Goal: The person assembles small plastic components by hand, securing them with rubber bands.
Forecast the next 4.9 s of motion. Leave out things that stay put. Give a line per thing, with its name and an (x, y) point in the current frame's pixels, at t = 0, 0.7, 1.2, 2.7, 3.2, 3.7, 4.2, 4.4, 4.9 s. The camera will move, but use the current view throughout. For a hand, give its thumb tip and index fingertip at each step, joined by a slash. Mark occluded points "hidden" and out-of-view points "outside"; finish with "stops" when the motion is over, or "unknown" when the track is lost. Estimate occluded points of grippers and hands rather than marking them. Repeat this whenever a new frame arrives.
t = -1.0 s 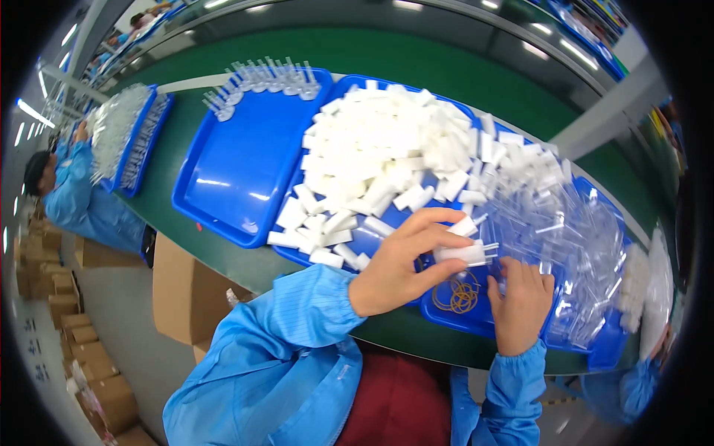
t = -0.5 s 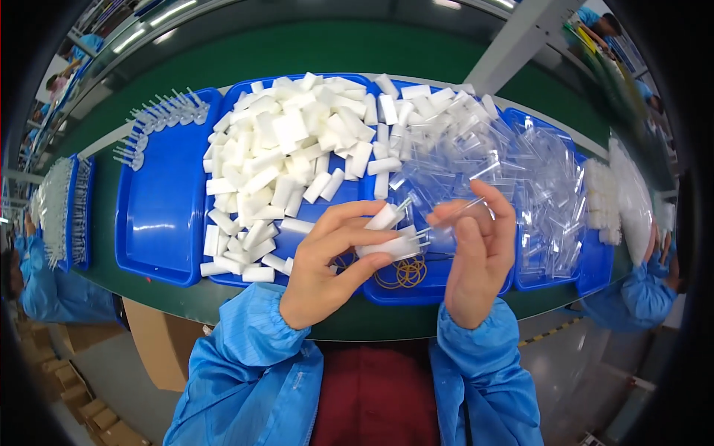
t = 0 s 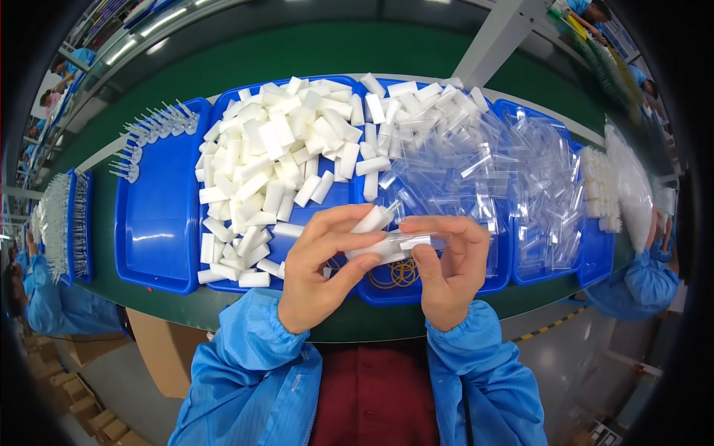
bunch of white foam-tipped plastic parts: (377, 237) (376, 242) (378, 242) (398, 263) (362, 224) (376, 234) (373, 238) (374, 241) (378, 247)
clear plastic sleeve: (416, 241) (411, 245) (409, 245) (413, 275) (374, 229) hidden hidden hidden hidden
clear plastic sleeve: hidden hidden hidden hidden hidden (467, 211) (422, 242) (422, 249) (422, 260)
left hand: (375, 258)/(379, 233) (379, 261)/(382, 244) (378, 262)/(381, 234) (390, 298)/(402, 259) (366, 250)/(361, 214) (378, 261)/(381, 231) (378, 263)/(383, 234) (380, 265)/(385, 238) (385, 265)/(386, 244)
right hand: (413, 249)/(439, 219) (407, 253)/(430, 226) (405, 249)/(415, 224) (419, 289)/(421, 260) (452, 223)/(458, 206) (450, 225)/(470, 194) (408, 252)/(442, 218) (405, 258)/(442, 228) (403, 265)/(442, 246)

